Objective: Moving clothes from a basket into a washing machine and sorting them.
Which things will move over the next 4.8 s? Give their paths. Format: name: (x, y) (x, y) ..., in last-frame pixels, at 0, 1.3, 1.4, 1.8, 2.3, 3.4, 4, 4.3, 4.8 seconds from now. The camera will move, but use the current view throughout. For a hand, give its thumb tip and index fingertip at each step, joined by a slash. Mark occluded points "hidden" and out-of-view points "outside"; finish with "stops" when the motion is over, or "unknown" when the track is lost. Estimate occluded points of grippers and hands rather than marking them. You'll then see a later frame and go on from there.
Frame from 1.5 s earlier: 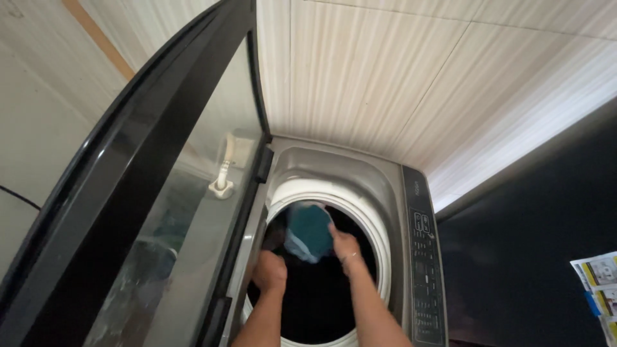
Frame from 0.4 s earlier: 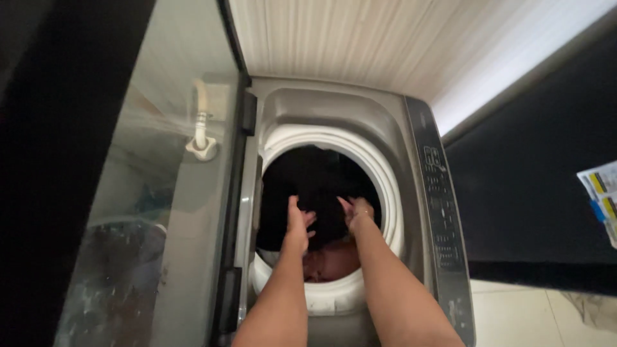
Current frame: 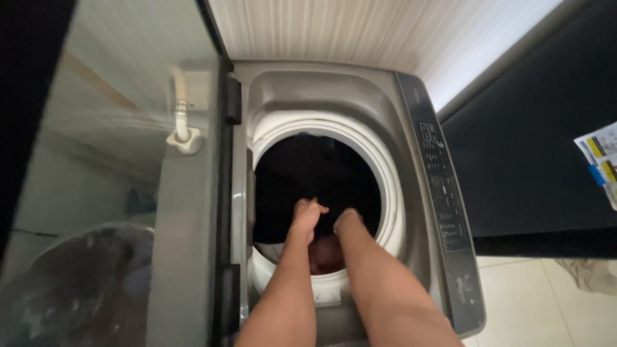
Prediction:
pink garment: (326, 254) (327, 201) (321, 199) (352, 185) (346, 237) (351, 252) (351, 252) hidden hidden
large black garment: (310, 178) (310, 178) (310, 178) (310, 178) (310, 178) (277, 181) hidden hidden (610, 191)
left hand: (324, 208)/(321, 203) (280, 187)/(274, 194) (279, 180)/(278, 187) (328, 234)/(327, 243) (290, 220)/(249, 205) (302, 216)/(316, 201) (311, 273)/(311, 243) (413, 187)/(202, 13) (282, 265)/(259, 143)
right hand: (354, 182)/(342, 184) (345, 183)/(346, 191) (346, 189)/(345, 191) (297, 152)/(289, 150) (314, 248)/(316, 250) (314, 168)/(315, 173) outside unknown

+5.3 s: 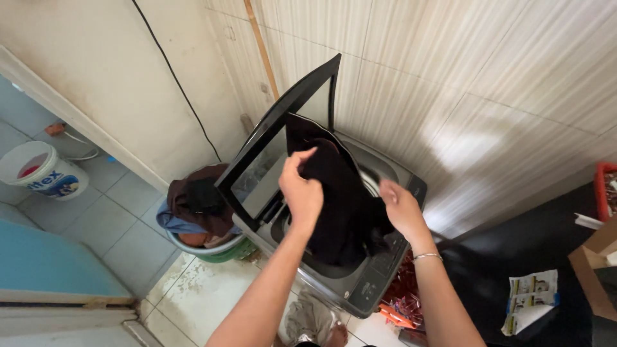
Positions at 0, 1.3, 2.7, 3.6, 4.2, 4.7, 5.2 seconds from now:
large black garment: (335, 198) (344, 240) stops
grey underwear: hidden hidden hidden (332, 203) (398, 178) (390, 161) (330, 197)
light blue ribbed garment: hidden hidden (322, 193) (327, 187) (396, 129) (408, 90) (345, 142)
left hand: (309, 180)/(312, 151) (321, 169)/(319, 180) (316, 206)/(310, 194) (315, 187)/(313, 192) (368, 197)/(345, 158) (344, 161)/(341, 161) (325, 190)/(335, 170)
right hand: (382, 192)/(383, 187) (355, 179)/(350, 178) (319, 207)/(320, 206) (335, 199)/(336, 198) (444, 140)/(433, 134) (482, 118)/(466, 105) (381, 154)/(391, 133)

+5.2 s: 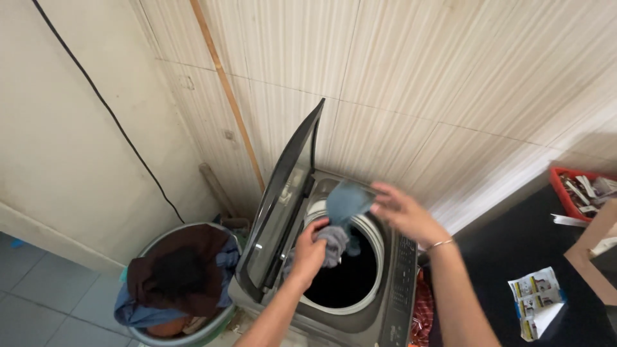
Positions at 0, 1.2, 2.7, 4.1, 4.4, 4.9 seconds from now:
grey underwear: (328, 246) (290, 265) stops
dark brown garment: (178, 272) (178, 272) (90, 230) (123, 231) (116, 255) (93, 259)
left hand: (324, 242)/(328, 220) (78, 243)/(86, 226) (104, 255)/(122, 256) (15, 268)/(87, 250) (47, 263)/(60, 253) (85, 258)/(84, 253)
right hand: (376, 205)/(375, 183) (92, 243)/(91, 234) (110, 218)/(106, 211) (169, 217)/(175, 232) (159, 233)/(182, 221) (149, 245)/(152, 240)

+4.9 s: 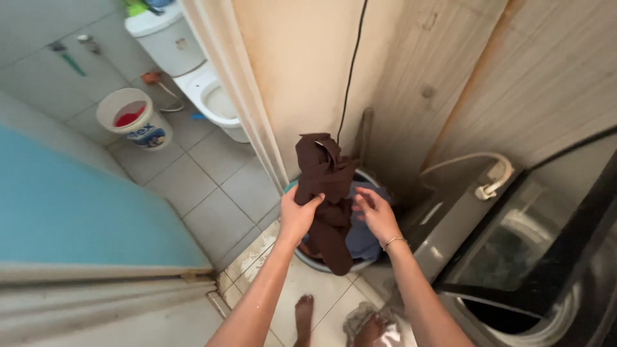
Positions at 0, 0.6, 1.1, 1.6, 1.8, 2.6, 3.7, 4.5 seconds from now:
dark brown garment: (325, 198) (303, 198) (288, 202) (319, 203) (328, 217) hidden (348, 157) (384, 188)
blue drawstring shorts: (364, 229) (362, 211) (348, 209) (392, 194) (437, 161) (349, 183) (405, 224) (337, 241)
left hand: (322, 195)/(316, 187) (300, 196)/(296, 190) (281, 197)/(275, 191) (306, 196)/(298, 182) (317, 200)/(312, 191) (303, 183)/(320, 181) (280, 152)/(298, 121) (321, 176)/(332, 164)
right hand: (358, 197)/(354, 190) (347, 230)/(341, 203) (365, 208)/(366, 197) (449, 151)/(444, 138) (531, 116)/(508, 106) (398, 180)/(422, 159) (396, 215)/(409, 207) (413, 215)/(404, 202)

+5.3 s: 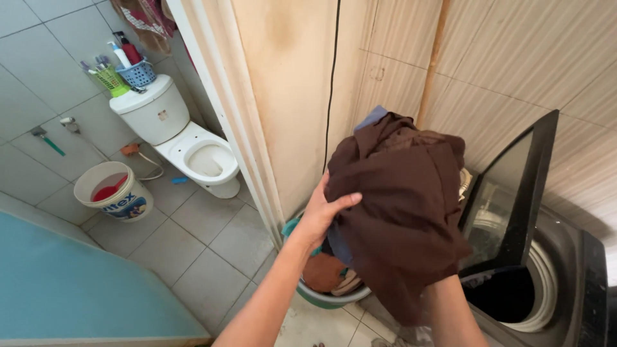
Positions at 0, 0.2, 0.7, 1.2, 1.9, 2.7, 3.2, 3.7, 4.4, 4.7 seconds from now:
dark brown garment: (400, 207) (387, 207) (401, 185) (469, 174) (334, 226) (307, 258) hidden hidden (324, 208) (324, 208)
blue drawstring shorts: (339, 246) (335, 245) (354, 223) (380, 179) (304, 226) (284, 268) hidden hidden (305, 200) (298, 199)
orange garment: (323, 272) (323, 272) (323, 272) (323, 272) (323, 272) (323, 272) (323, 272) (357, 204) (350, 225) (335, 244)
small black garment: hidden hidden hidden hidden hidden (353, 221) (343, 226) (381, 175) (359, 181) (342, 211)
left hand: (358, 197)/(350, 164) (338, 186)/(335, 163) (300, 176)/(307, 164) (308, 190)/(323, 185) (293, 222)/(305, 231) (273, 256)/(286, 256) unknown
right hand: (434, 209)/(416, 195) (454, 184)/(405, 170) (413, 214)/(410, 195) (410, 205)/(405, 193) (344, 231)/(342, 204) (337, 235)/(351, 220) (349, 250)/(349, 236) (391, 203)/(390, 192) (370, 210)/(371, 196) (352, 234)/(352, 216)

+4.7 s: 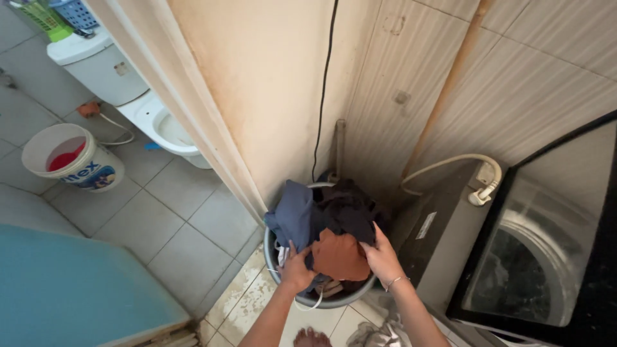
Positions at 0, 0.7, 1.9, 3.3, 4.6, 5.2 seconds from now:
blue drawstring shorts: (291, 214) outside stops
orange garment: (339, 255) (424, 219) (372, 262) (399, 311) (491, 283) (470, 266)
small black garment: (349, 212) (410, 121) (308, 221) outside stops
left hand: (319, 273)/(312, 246) (360, 261)/(323, 209) (291, 214)/(310, 203) (414, 252)/(430, 236) (495, 258)/(419, 192) (391, 237)/(396, 230)
right hand: (360, 242)/(361, 218) (486, 188)/(456, 168) (418, 219)/(405, 208) (469, 248)/(495, 187) (571, 228)/(547, 183) (528, 198)/(509, 180)

